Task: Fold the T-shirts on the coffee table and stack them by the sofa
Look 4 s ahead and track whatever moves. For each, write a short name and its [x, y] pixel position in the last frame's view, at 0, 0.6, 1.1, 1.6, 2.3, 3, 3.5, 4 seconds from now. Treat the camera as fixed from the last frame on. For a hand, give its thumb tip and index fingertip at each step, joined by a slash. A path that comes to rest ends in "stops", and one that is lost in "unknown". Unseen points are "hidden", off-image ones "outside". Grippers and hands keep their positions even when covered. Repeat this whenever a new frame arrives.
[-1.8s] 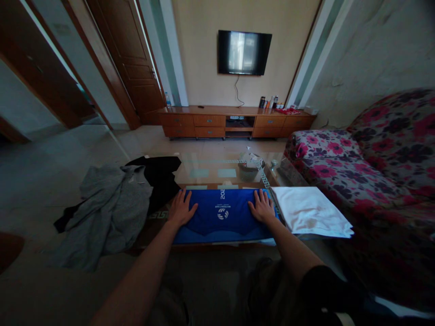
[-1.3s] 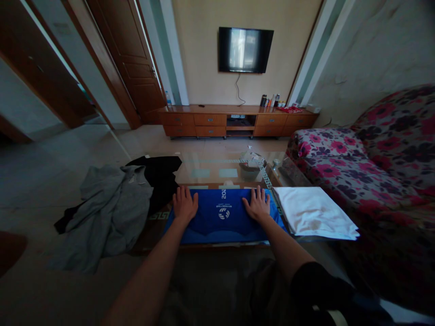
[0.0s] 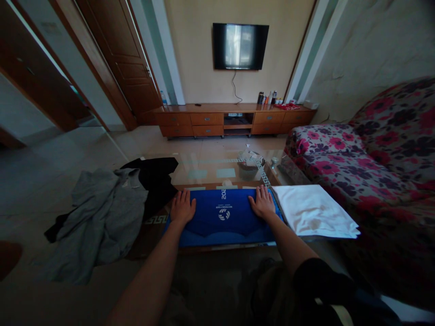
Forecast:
blue T-shirt: [223, 217] [223, 217] [223, 217] [223, 217] [222, 217] [231, 218] [246, 221] [243, 211]
left hand: [193, 200]/[189, 191] [215, 206]/[215, 194] [220, 208]/[218, 195] [201, 206]/[198, 195] [181, 210]/[170, 209] [197, 206]/[196, 190] [224, 213]/[228, 214] [245, 215]/[243, 208]
right hand: [251, 196]/[259, 187] [229, 207]/[235, 193] [231, 205]/[238, 191] [247, 202]/[255, 190] [249, 200]/[258, 191] [221, 201]/[221, 199] [224, 198]/[221, 198] [229, 187]/[221, 185]

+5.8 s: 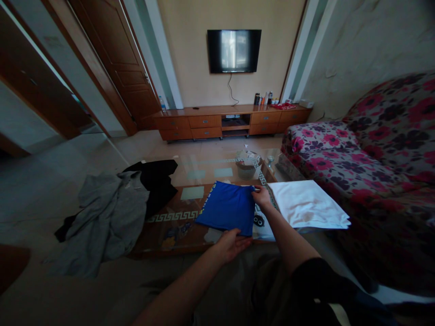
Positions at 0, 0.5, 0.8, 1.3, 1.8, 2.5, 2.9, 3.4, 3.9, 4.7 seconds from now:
left hand: [241, 231]/[243, 229] [243, 229]/[242, 221] [247, 242]/[244, 220] [233, 228]/[232, 220] [229, 214]/[226, 202] [223, 197]/[218, 188] [224, 198]/[218, 189] [235, 222]/[232, 209] [230, 247]/[232, 220] [229, 259]/[240, 235]
right hand: [252, 193]/[253, 187] [249, 195]/[247, 190] [253, 197]/[253, 192] [257, 209]/[259, 203] [233, 210]/[237, 197] [235, 194]/[240, 185] [237, 196]/[242, 186] [237, 215]/[237, 202] [252, 211]/[260, 204] [250, 220]/[255, 217]

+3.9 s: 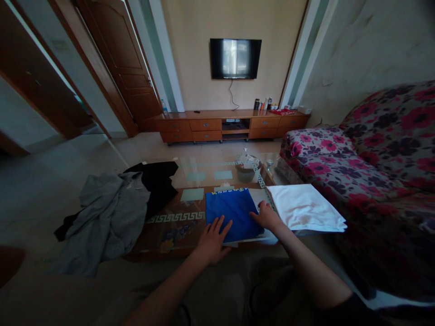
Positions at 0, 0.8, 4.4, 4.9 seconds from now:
blue T-shirt: [232, 213] [231, 213] [303, 206] [302, 205]
left hand: [229, 248]/[232, 222] [228, 260]/[239, 236] [238, 302]/[235, 298] [237, 293]/[235, 292]
right hand: [251, 213]/[259, 206] [249, 221]/[254, 219] [330, 198]/[332, 196] [310, 192]/[312, 193]

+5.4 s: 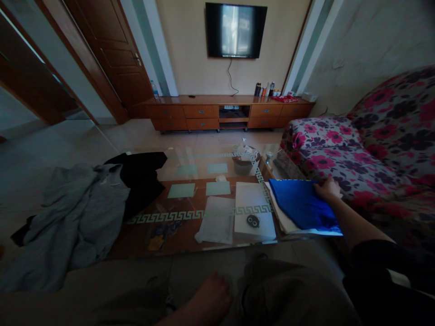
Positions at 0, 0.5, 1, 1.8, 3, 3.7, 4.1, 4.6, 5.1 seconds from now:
left hand: [227, 307]/[224, 305] [227, 317]/[225, 313] [225, 319]/[223, 314] stops

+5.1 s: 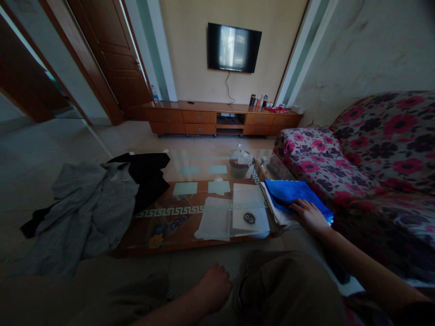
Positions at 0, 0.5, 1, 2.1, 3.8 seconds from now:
right hand: [294, 212]/[289, 208] [294, 216]/[283, 206] [294, 218]/[284, 209] [293, 211]/[287, 207] [307, 216]/[309, 204]

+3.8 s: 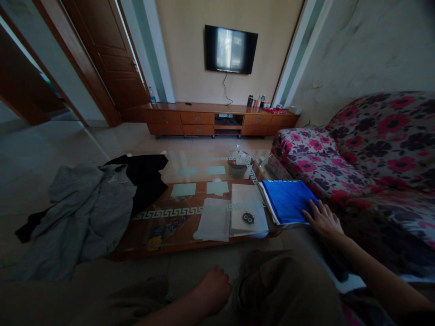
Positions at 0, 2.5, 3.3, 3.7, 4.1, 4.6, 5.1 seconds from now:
grey T-shirt: [83, 216] [222, 221] [241, 260] [229, 234] [216, 237] [203, 279] [222, 317]
left hand: [227, 300]/[224, 295] [205, 211]/[210, 213] [221, 259]/[224, 238] [212, 219]/[210, 211] [202, 220]/[203, 218] [163, 238]/[166, 237] [40, 274]/[75, 251]

